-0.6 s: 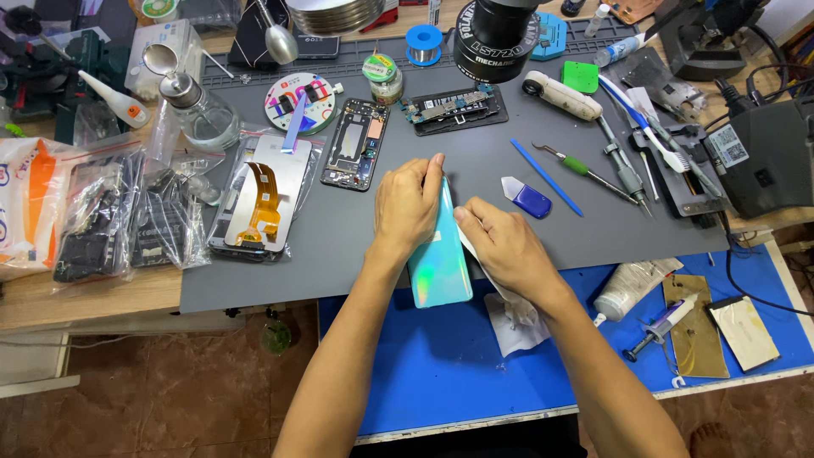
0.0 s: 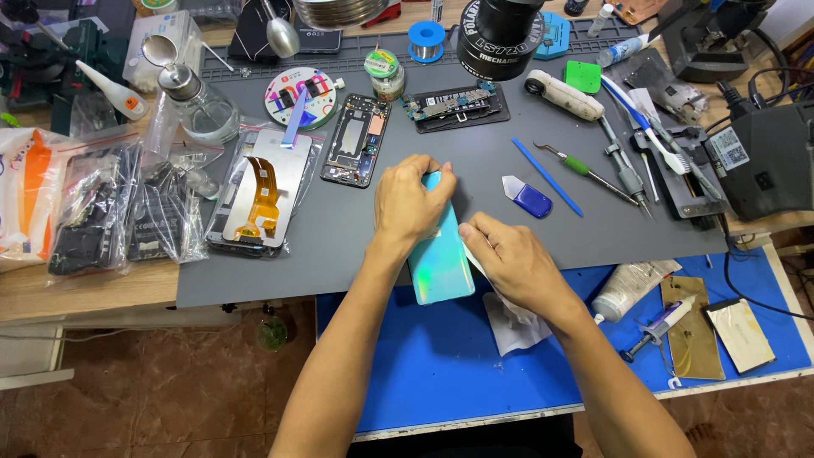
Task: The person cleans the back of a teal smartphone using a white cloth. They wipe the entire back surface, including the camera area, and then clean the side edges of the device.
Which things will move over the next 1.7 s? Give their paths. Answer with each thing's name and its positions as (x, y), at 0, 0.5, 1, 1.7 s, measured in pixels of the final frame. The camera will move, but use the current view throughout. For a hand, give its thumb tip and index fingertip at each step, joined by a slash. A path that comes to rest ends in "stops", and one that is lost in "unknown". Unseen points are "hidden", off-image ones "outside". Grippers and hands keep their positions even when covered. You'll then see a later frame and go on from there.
right hand: (466, 228)/(475, 253) (469, 239)/(476, 261) (470, 243)/(479, 268) (476, 258)/(487, 287)

